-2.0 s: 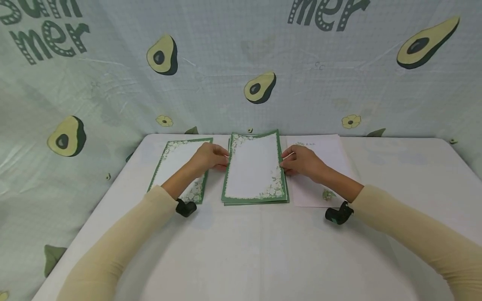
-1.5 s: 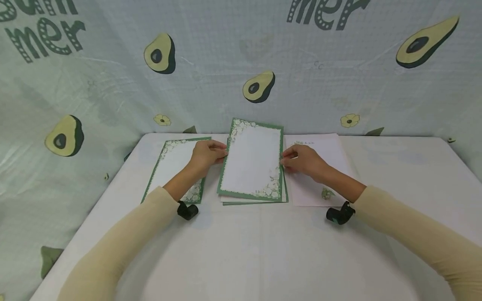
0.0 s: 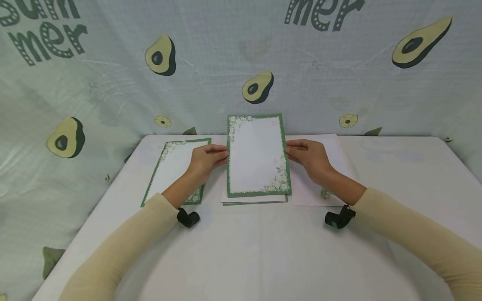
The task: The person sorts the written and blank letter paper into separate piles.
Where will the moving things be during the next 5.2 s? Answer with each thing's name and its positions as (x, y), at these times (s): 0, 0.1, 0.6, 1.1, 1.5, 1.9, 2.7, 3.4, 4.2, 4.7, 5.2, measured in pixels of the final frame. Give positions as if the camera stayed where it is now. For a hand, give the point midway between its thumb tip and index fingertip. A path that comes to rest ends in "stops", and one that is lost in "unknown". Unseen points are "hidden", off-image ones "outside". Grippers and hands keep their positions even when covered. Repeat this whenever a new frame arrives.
green-bordered floral letter paper: (258, 156) (258, 155) (254, 152) (243, 152) (239, 152) (237, 150) (225, 152) (215, 150) (194, 147) (186, 154) (180, 168)
left hand: (224, 150) (224, 151) (220, 149) (209, 148) (205, 148) (203, 147) (193, 149) (179, 148) (161, 145) (155, 146) (157, 156)
right hand: (283, 146) (283, 146) (280, 144) (269, 145) (264, 145) (263, 144) (250, 146) (241, 144) (220, 144) (208, 148) (202, 159)

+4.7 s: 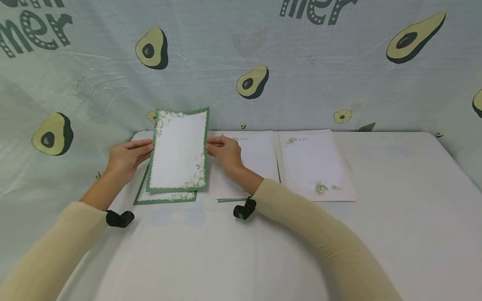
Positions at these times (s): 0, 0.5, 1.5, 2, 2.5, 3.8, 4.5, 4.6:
green-bordered floral letter paper: (179, 150) (173, 165) stops
left hand: (148, 142) (150, 152) (144, 161) (170, 159) (201, 159) (219, 159) (220, 155) (220, 154)
right hand: (202, 144) (196, 155) (200, 152) (225, 146) (257, 146) (275, 157) (272, 151) (272, 151)

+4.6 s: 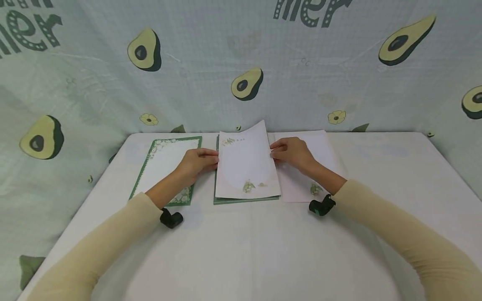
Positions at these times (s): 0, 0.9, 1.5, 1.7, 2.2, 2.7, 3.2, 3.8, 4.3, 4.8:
pale pink letter paper: (246, 162) (248, 163) (250, 160) (250, 152) (251, 141) (255, 138) (258, 139) (263, 139) (271, 139) (281, 141)
left hand: (215, 156) (215, 161) (217, 158) (216, 151) (217, 143) (221, 141) (224, 141) (228, 142) (235, 142) (245, 142)
right hand: (267, 152) (268, 151) (270, 147) (273, 142) (277, 135) (283, 132) (287, 132) (292, 133) (299, 134) (311, 134)

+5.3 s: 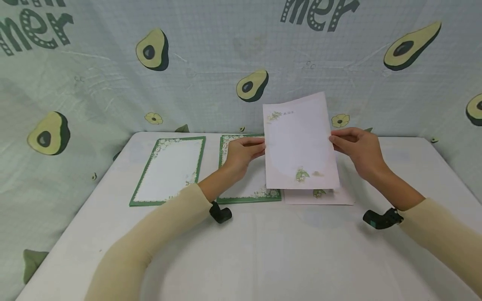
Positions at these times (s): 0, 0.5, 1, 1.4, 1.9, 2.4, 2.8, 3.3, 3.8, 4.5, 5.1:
pale pink letter paper: (298, 143) (309, 140) (315, 157) (314, 164) stops
left hand: (262, 143) (271, 140) (279, 153) (280, 159) (279, 161) (279, 161) (266, 153) (237, 151) (217, 155) (214, 159) (216, 160)
right hand: (328, 136) (338, 131) (339, 144) (337, 152) (336, 156) (337, 157) (340, 155) (321, 153) (300, 156) (272, 158) (273, 158)

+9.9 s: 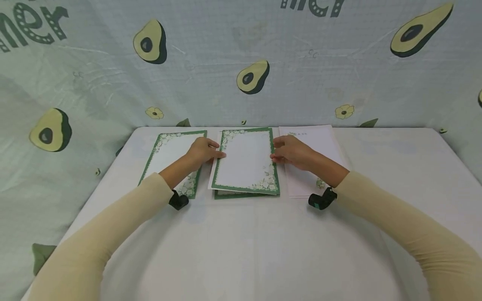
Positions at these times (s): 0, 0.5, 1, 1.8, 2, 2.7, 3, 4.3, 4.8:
green-bordered floral letter paper: (246, 160) (248, 162) (248, 155) (249, 155) (249, 155) (256, 161) (257, 162) (254, 144) (248, 139)
left hand: (219, 150) (221, 149) (218, 141) (219, 143) (219, 144) (224, 155) (227, 155) (223, 139) (215, 135)
right hand: (270, 146) (271, 147) (271, 145) (273, 132) (273, 135) (277, 144) (277, 147) (279, 135) (275, 131)

